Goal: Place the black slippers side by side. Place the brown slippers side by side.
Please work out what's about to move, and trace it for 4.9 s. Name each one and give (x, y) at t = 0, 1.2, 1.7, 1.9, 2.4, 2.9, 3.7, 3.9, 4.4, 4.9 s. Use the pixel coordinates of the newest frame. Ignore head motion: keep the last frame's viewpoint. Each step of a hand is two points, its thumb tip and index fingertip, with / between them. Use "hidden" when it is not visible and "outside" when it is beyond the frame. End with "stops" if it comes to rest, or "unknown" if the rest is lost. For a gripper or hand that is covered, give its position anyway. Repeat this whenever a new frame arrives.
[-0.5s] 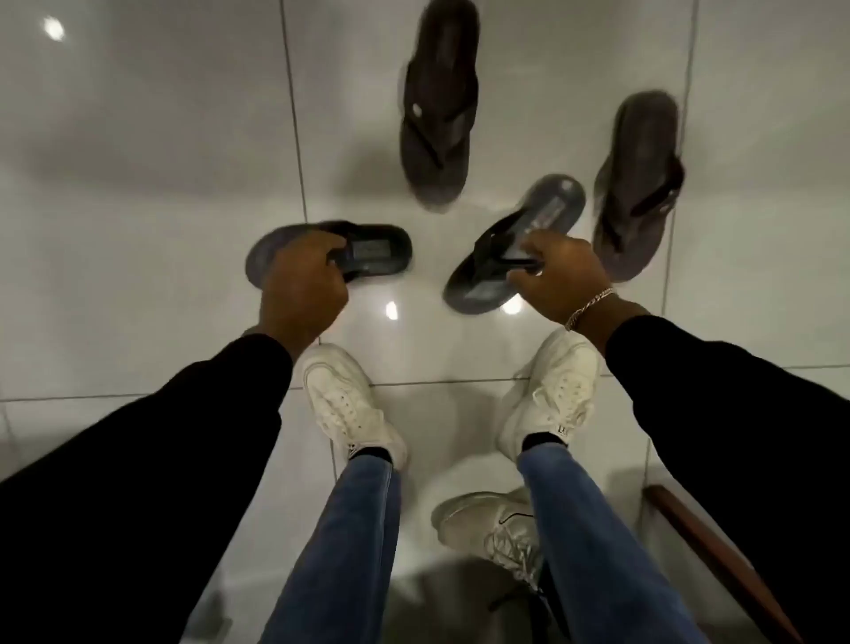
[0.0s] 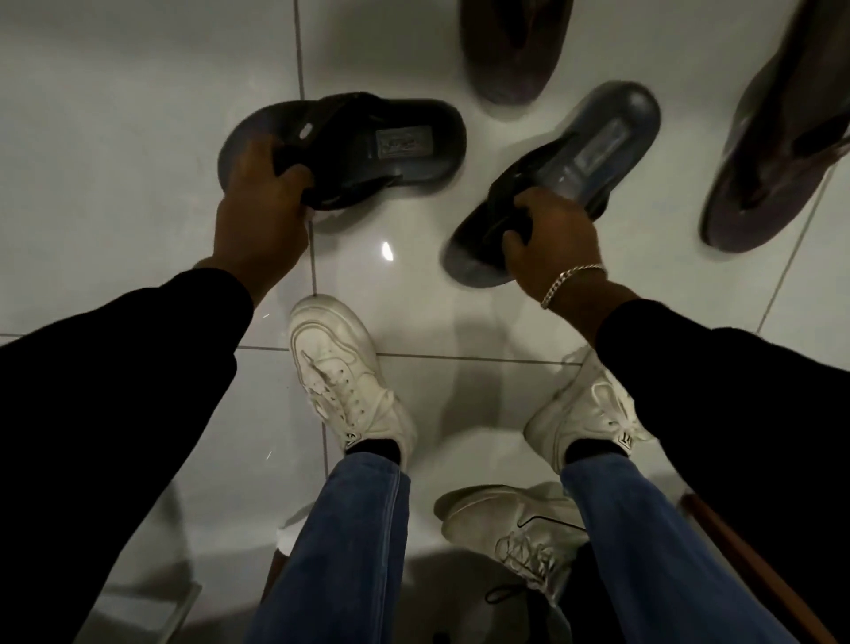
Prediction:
black slipper: (343, 150) (227, 44) outside outside outside outside outside outside hidden hidden
black slipper: (552, 183) (333, 115) (226, 15) (225, 5) outside (232, 1) outside outside hidden hidden
brown slipper: (514, 29) (514, 29) (514, 29) (514, 29) (514, 29) (514, 29) outside (686, 24) (758, 3) (788, 1)
brown slipper: (786, 130) (786, 130) (786, 130) (786, 130) (786, 130) (786, 130) (836, 84) (806, 14) outside outside
left hand: (298, 199)/(301, 183) (280, 88)/(271, 95) outside/(158, 10) outside outside outside (595, 69)/(602, 2) (651, 113)/(660, 18) (647, 68)/(627, 15) (677, 46)/outside
right hand: (512, 230)/(520, 200) (486, 214)/(551, 108) (484, 201)/(557, 105) (484, 203)/(555, 107) (483, 202)/(557, 105) (483, 203)/(555, 104) (760, 134)/(763, 124) (750, 35)/(731, 58) outside/(805, 27) outside/(840, 24)

